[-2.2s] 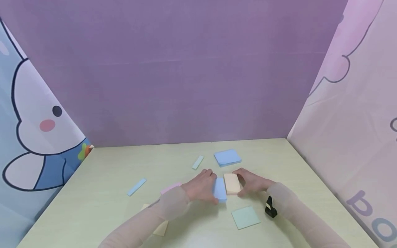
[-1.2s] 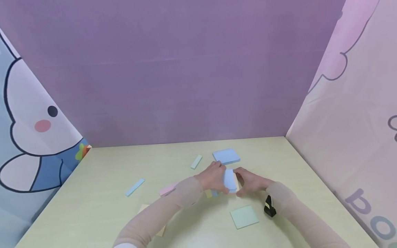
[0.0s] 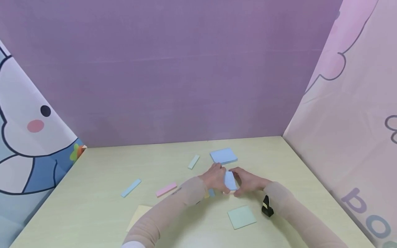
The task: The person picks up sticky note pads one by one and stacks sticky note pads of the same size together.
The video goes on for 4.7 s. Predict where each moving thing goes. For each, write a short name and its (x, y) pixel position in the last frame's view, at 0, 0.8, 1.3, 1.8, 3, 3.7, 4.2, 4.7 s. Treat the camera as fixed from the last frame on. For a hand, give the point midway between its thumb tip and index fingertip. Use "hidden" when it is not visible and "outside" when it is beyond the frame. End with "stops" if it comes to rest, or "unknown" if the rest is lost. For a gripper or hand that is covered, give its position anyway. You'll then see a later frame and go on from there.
medium green sticky note pad: (242, 217) (242, 217) (242, 217) (242, 217) (246, 216) (232, 215) (227, 216) (225, 215)
left hand: (226, 183) (227, 184) (226, 186) (225, 185) (240, 219) (228, 219) (226, 219) (223, 217)

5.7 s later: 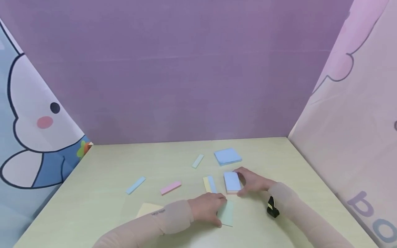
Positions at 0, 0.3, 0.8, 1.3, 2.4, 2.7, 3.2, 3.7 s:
medium green sticky note pad: (225, 213) (224, 213) (225, 214) (227, 214) (229, 201) (227, 196) (227, 186) (229, 181)
left hand: (222, 215) (222, 215) (221, 216) (222, 216) (224, 204) (222, 198) (222, 188) (224, 183)

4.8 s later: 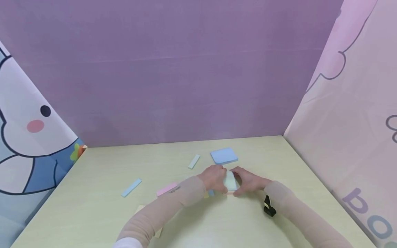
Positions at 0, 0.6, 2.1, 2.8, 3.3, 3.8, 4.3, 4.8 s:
narrow blue sticky note pad: (212, 193) (212, 193) (212, 193) (212, 193) (212, 193) (212, 193) (212, 193) (206, 186)
left hand: (224, 184) (225, 185) (224, 186) (224, 186) (224, 185) (220, 183) (201, 179) (204, 190)
right hand: (230, 184) (230, 184) (230, 184) (230, 183) (230, 184) (230, 183) (224, 175) (206, 188)

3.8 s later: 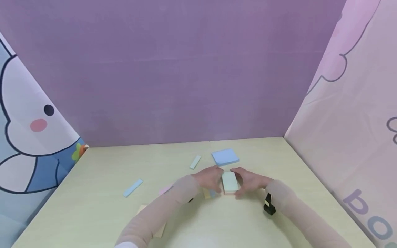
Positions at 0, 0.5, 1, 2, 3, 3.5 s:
narrow yellow sticky note pad: (207, 193) (207, 193) (205, 189) (198, 191) stops
left hand: (222, 183) (203, 179) (206, 190) (198, 192) (196, 197) (196, 190)
right hand: (232, 183) (226, 175) (208, 189) (200, 192) (196, 184) (200, 181)

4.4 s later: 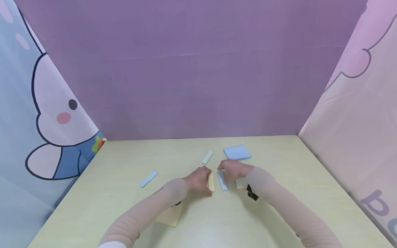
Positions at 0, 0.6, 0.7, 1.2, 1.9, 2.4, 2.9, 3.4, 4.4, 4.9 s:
narrow blue sticky note pad: (223, 180) (222, 181) (222, 181) (221, 182) (220, 180) (219, 178) (216, 173) (213, 178) (211, 182) (212, 182)
right hand: (219, 177) (221, 184) (221, 184) (219, 184) (219, 182) (217, 178) (214, 174) (212, 179) (209, 183) (211, 184)

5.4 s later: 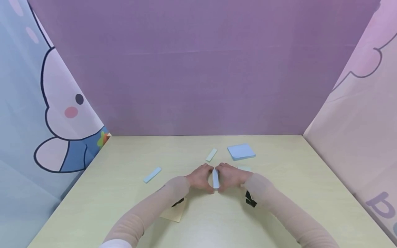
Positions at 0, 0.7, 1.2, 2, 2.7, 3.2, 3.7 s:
left hand: (213, 181) (214, 181) (213, 181) (214, 180) (214, 180) (212, 178) (207, 157)

